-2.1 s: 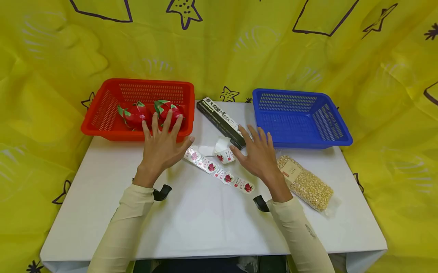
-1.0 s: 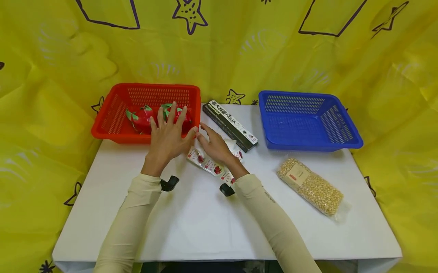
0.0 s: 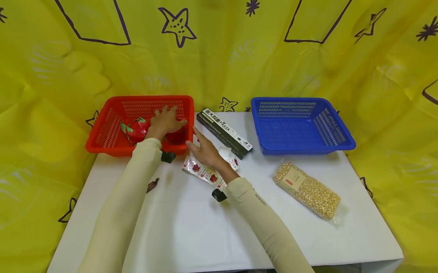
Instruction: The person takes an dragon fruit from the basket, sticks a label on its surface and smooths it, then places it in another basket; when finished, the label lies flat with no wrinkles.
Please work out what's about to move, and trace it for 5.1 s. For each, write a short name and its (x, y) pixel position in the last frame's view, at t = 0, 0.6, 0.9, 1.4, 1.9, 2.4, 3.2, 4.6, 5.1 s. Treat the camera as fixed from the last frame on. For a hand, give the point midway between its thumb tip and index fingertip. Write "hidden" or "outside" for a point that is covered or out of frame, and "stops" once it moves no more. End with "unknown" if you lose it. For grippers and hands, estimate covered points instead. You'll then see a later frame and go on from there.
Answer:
red dragon fruit with green tips: (172, 131) (174, 130) (173, 129) (174, 129) (172, 130) (172, 118) (192, 167) (193, 175) (194, 174)
left hand: (183, 114) (182, 120) (180, 122) (183, 125) (180, 119) (183, 109) (205, 168) (201, 173) (202, 173)
right hand: (193, 133) (193, 133) (193, 133) (193, 133) (193, 132) (192, 133) (202, 134) (224, 180) (227, 179)

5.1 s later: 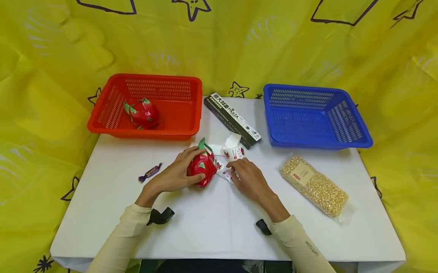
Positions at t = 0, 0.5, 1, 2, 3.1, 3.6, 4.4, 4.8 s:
red dragon fruit with green tips: (202, 167) (202, 167) (202, 168) (204, 166) (201, 168) (203, 167) (237, 155) (270, 138)
white label with dragon fruit picture: (227, 174) (231, 178) (211, 173) (211, 173) (210, 170) (214, 169) hidden hidden
left hand: (208, 163) (208, 164) (211, 162) (210, 158) (200, 154) (203, 153) (232, 142) (241, 142)
right hand: (234, 171) (231, 172) (215, 167) (216, 171) (212, 166) (206, 160) (238, 148) (272, 130)

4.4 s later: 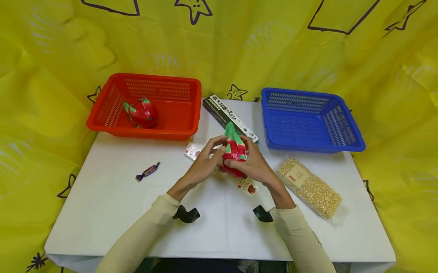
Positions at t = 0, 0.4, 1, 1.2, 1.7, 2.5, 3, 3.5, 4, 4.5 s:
red dragon fruit with green tips: (235, 155) (267, 139) (290, 120) (291, 116) (286, 120) stops
left hand: (230, 143) (239, 142) (268, 136) (274, 133) (275, 133) unknown
right hand: (235, 148) (269, 131) (291, 114) (291, 113) (283, 119) (284, 116) (289, 116) (289, 117) (292, 119) (296, 119)

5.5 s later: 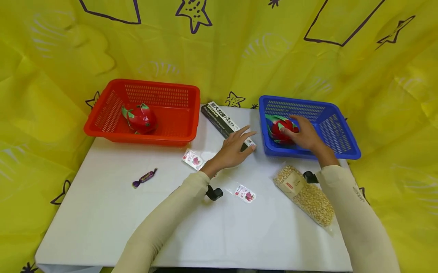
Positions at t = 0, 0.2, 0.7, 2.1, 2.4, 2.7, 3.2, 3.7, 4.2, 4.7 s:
left hand: (259, 139) (252, 140) (216, 135) (171, 132) (163, 129) (159, 126) (154, 113) (151, 107) (151, 109) (151, 111)
right hand: (289, 122) (283, 123) (255, 141) (219, 140) (203, 133) (198, 129) (194, 127) stops

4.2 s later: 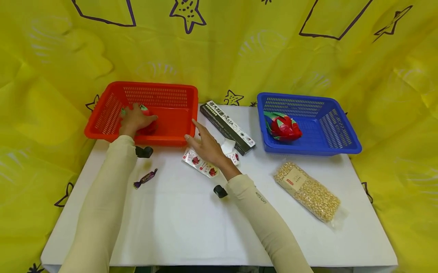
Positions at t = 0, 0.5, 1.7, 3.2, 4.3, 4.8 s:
red dragon fruit with green tips: (141, 121) (142, 121) (158, 113) (194, 179) (196, 169) (195, 171)
left hand: (149, 110) (149, 112) (171, 112) (206, 181) (207, 167) (203, 165)
right hand: (192, 127) (191, 127) (192, 127) (195, 126) (230, 161) (240, 184)

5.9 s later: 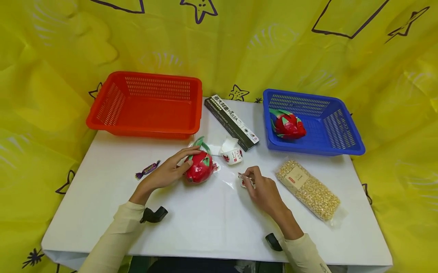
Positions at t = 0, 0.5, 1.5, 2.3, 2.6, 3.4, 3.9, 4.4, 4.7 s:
red dragon fruit with green tips: (198, 166) (197, 166) (196, 166) (198, 166) (198, 167) (196, 167) (197, 166) (211, 162) (227, 157)
white label with dragon fruit picture: (246, 180) (204, 173) (192, 172) (193, 168) (194, 169) (193, 170) (196, 166) (213, 163) (232, 158)
left hand: (200, 158) (197, 156) (201, 158) (200, 162) (200, 158) (199, 156) (195, 149) (208, 148) (210, 142)
right hand: (247, 177) (213, 166) (201, 151) (205, 162) (206, 159) (202, 151) (200, 159) (211, 157) (227, 151)

